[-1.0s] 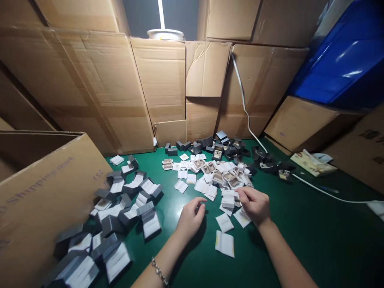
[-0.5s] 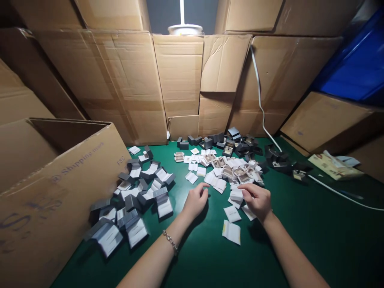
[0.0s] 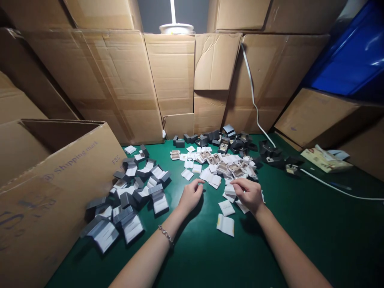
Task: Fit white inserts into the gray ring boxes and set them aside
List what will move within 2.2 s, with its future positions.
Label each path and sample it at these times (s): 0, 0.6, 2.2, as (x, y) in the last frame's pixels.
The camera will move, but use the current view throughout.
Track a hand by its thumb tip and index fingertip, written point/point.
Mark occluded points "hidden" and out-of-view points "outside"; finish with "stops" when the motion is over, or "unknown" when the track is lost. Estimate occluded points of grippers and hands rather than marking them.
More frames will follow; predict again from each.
left hand: (201, 186)/(205, 184) (196, 189)/(201, 188) (188, 185)/(194, 184)
right hand: (234, 183)/(230, 187) (242, 179)/(239, 186) (316, 256)/(309, 246)

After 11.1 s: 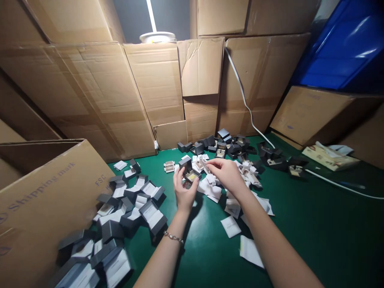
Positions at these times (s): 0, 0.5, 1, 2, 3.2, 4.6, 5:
gray ring box: (188, 171) (196, 173) (194, 173) (196, 180) (196, 188) (193, 172) (193, 172)
white padded ring insert: hidden hidden hidden hidden (233, 166) (206, 175) (201, 180)
left hand: (196, 178)/(185, 168) (203, 187)/(198, 172) (201, 186)/(194, 171) (202, 189)/(201, 178) (199, 183)/(199, 182) (189, 162)/(191, 160) (190, 162)/(192, 161)
right hand: (207, 167)/(203, 167) (201, 179)/(199, 182) (203, 185)/(198, 191) (198, 181)/(195, 176) (227, 164)/(232, 162) (207, 182)/(201, 165) (203, 185)/(198, 174)

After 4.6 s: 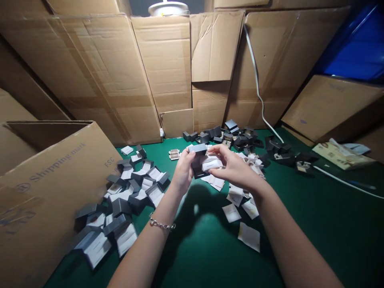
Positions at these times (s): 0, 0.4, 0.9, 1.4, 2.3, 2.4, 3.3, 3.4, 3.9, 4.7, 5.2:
gray ring box: (199, 159) (199, 159) (193, 159) (189, 161) (191, 165) (190, 162) (201, 173) (202, 174) (206, 163) (203, 157) (205, 153)
white padded ring insert: (211, 163) (207, 167) (195, 168) (192, 167) (191, 173) (193, 167) (208, 170) (208, 171) (211, 160) (204, 154) hidden
left hand: (196, 149)/(197, 148) (197, 149)/(198, 148) (188, 150)/(193, 151) (181, 151)/(190, 151) (184, 153)/(197, 152) (180, 152)/(194, 149) (205, 171)/(205, 165) (206, 172)/(202, 167) (206, 166)/(207, 162) (201, 158)/(203, 155) (204, 158)/(205, 155)
right hand: (212, 170)/(207, 153) (208, 173)/(203, 162) (194, 172)/(190, 163) (194, 167)/(190, 161) (195, 173)/(196, 169) (195, 171)/(195, 164) (218, 174)/(204, 167) (217, 174)/(203, 167) (215, 166)/(205, 153) (210, 159)/(202, 155) (209, 158)/(206, 158)

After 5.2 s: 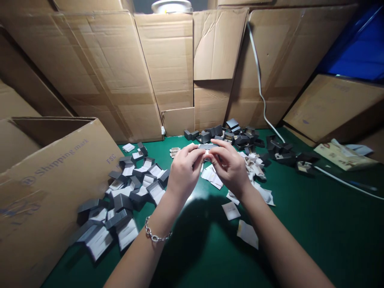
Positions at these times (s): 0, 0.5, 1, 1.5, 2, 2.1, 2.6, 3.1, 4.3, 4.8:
gray ring box: (206, 150) (208, 150) (206, 154) (206, 165) (207, 180) (212, 179) (210, 167) (210, 165) (187, 149) (193, 156)
white padded ring insert: hidden hidden hidden hidden (208, 175) (208, 171) (209, 160) (209, 156) (187, 150) (196, 161)
flat white square insert: (231, 210) (231, 210) (231, 210) (231, 210) (231, 210) (231, 210) (231, 210) (231, 210) (229, 212) (220, 176)
left hand: (205, 155)/(206, 153) (205, 155)/(208, 152) (200, 157)/(203, 160) (203, 160)/(207, 155) (208, 174)/(211, 171) (211, 175)/(213, 173) (208, 163)/(206, 159) (205, 161)/(204, 160) (188, 152)/(188, 152) (198, 157)/(197, 156)
right hand: (210, 155)/(207, 156) (212, 156)/(208, 157) (209, 157)/(209, 147) (212, 159)/(207, 148) (209, 165)/(201, 154) (209, 164)/(203, 152) (215, 151)/(209, 149) (212, 161)/(204, 155) (237, 212)/(226, 208) (224, 181)/(229, 184)

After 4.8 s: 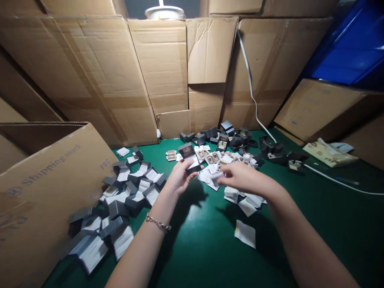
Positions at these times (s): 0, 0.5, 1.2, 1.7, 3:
gray ring box: (189, 158) (191, 159) (194, 158) (194, 158) (201, 160)
white padded ring insert: (193, 163) (190, 163) (195, 161) (195, 163) (202, 166)
flat white square insert: (217, 178) (198, 152) (195, 150) (194, 152) hidden
left hand: (194, 160)/(194, 158) (198, 163)/(191, 153) (203, 164)/(193, 153) (204, 163)/(189, 152) (211, 171)/(197, 151)
right hand: (221, 182)/(225, 185) (201, 149)/(203, 158) (199, 152)/(200, 155) (197, 154)/(198, 156) (195, 156)/(197, 152)

